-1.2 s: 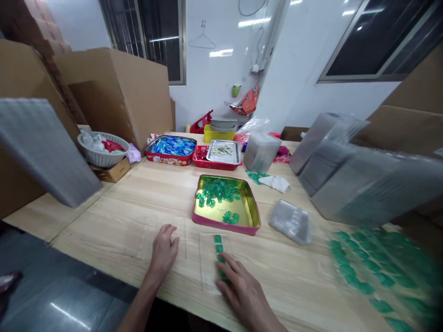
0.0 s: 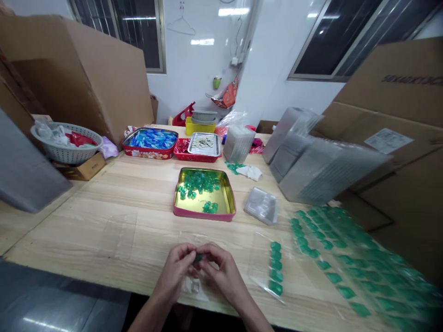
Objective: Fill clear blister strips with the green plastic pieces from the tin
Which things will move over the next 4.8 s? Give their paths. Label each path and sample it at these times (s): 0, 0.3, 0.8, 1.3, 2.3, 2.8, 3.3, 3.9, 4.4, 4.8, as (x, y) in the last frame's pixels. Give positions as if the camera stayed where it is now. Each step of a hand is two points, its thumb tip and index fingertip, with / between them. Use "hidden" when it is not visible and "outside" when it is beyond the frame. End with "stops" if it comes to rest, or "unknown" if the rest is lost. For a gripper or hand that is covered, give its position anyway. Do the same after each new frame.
green plastic piece: (198, 257) (201, 255) (198, 236) stops
handful of green plastic pieces: (210, 207) (210, 207) (210, 207) (210, 207) (193, 243) (187, 257) (184, 257) (185, 255) (190, 248) (190, 247)
left hand: (201, 251)/(202, 254) (204, 254)/(200, 256) (196, 235)/(198, 237) (194, 237)/(199, 243) (189, 225)/(198, 228) (196, 248)/(193, 245) (194, 260)/(191, 256) (194, 257)/(193, 255) (190, 247)/(195, 249) (193, 246)/(197, 247)
right hand: (200, 261)/(194, 254) (202, 260)/(201, 248) (203, 238)/(201, 240) (210, 208)/(206, 200) (194, 244)/(190, 239) (196, 246)/(202, 244) (193, 260)/(195, 253) (197, 255)/(202, 255) (205, 248)/(201, 250) (207, 247)/(199, 250)

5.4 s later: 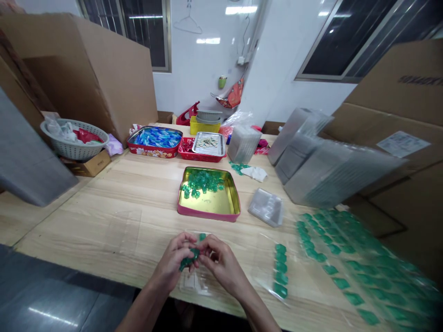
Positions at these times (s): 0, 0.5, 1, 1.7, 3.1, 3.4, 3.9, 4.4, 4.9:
handful of green plastic pieces: (189, 260) (198, 264) (196, 260) (198, 263) (196, 257) (199, 251) (196, 256) (191, 254) (194, 263)
left hand: (193, 256)/(195, 243) (204, 261)/(202, 264) (203, 263)/(203, 260) (207, 267)/(206, 265) (203, 254)/(200, 257) (206, 247)/(204, 251) (196, 257)/(200, 259) (200, 244)/(198, 247) (199, 240)/(203, 247)
right hand: (197, 255)/(197, 255) (199, 252)/(205, 258) (204, 250)/(201, 254) (208, 246)/(204, 246) (206, 251)/(205, 246) (211, 244)/(210, 238) (209, 255)/(211, 255) (214, 252)/(211, 254) (200, 257)/(195, 256)

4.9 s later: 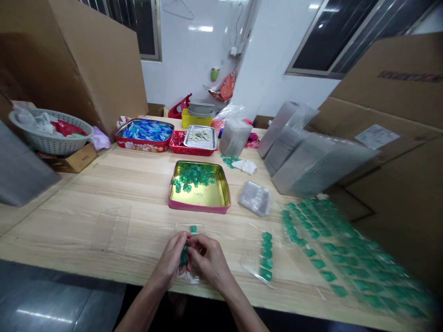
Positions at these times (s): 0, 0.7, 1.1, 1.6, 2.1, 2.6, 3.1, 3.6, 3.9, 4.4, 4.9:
handful of green plastic pieces: (184, 255) (189, 249) (188, 250) (189, 253) (190, 256) (175, 266) (185, 265) (193, 257) (191, 257) (191, 267) (199, 261)
left hand: (190, 233)/(194, 240) (192, 251)/(190, 246) (190, 252)/(189, 245) (194, 254)/(191, 255) (194, 260)/(193, 263) (167, 230)/(187, 238) (184, 242)/(189, 252) (196, 259)/(189, 261) (190, 250)/(184, 253) (196, 253)/(197, 262) (200, 259)/(199, 261)
right hand: (191, 249)/(186, 249) (193, 247)/(193, 246) (191, 255)/(192, 249) (194, 252)/(196, 248) (199, 258)/(198, 263) (197, 249)/(197, 257) (191, 261)/(189, 256) (197, 256)/(199, 249) (206, 249)/(210, 243) (202, 259)/(202, 263) (203, 261)/(205, 256)

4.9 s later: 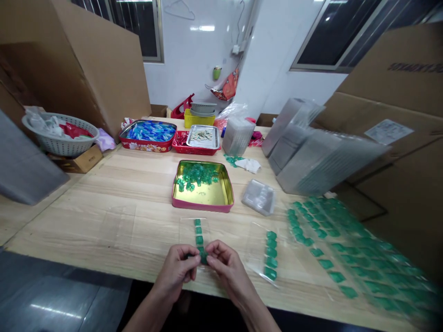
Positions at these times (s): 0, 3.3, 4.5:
clear blister strip: (117, 228) hidden (177, 263)
handful of green plastic pieces: hidden (194, 183) (171, 261)
right hand: (206, 258)/(208, 253) (196, 188)/(191, 185) (182, 242)/(177, 240)

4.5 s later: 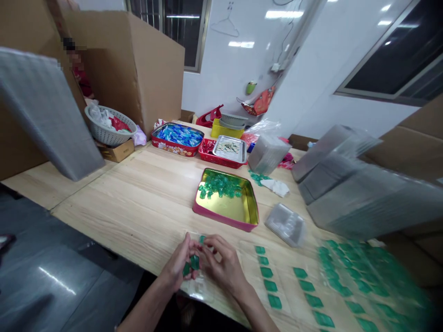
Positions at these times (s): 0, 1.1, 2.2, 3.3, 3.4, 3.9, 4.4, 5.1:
clear blister strip: (198, 268) (199, 266) (202, 262) (203, 261) (203, 261) (203, 261) (204, 258) (203, 257)
handful of green plastic pieces: (192, 265) (181, 257) hidden (204, 241) (206, 246) (205, 257) (203, 268) (201, 267)
left hand: (189, 232)/(204, 250) (176, 226)/(192, 235) (187, 235)/(193, 237) (204, 235)/(209, 233) (207, 243)/(210, 239) (207, 258)/(202, 262) (201, 270)/(207, 268) (201, 265)/(205, 271)
right hand: (205, 249)/(199, 246) (205, 250)/(198, 250) (204, 260)/(199, 263) (208, 244)/(209, 240) (209, 249)/(211, 245) (207, 262)/(210, 259) (207, 271)/(204, 273) (209, 266)/(204, 271)

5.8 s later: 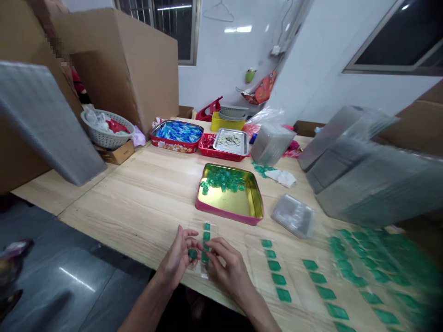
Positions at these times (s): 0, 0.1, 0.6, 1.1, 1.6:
handful of green plastic pieces: (193, 254) (196, 255) (203, 259) (206, 263) (208, 263)
left hand: (182, 225)/(198, 235) (183, 225)/(199, 233) (201, 249)/(203, 248) (209, 269)/(206, 254) (208, 269)/(209, 254)
right hand: (209, 252)/(200, 246) (205, 257)/(197, 249) (207, 264)/(202, 262) (211, 271)/(205, 262) (207, 274)/(210, 263)

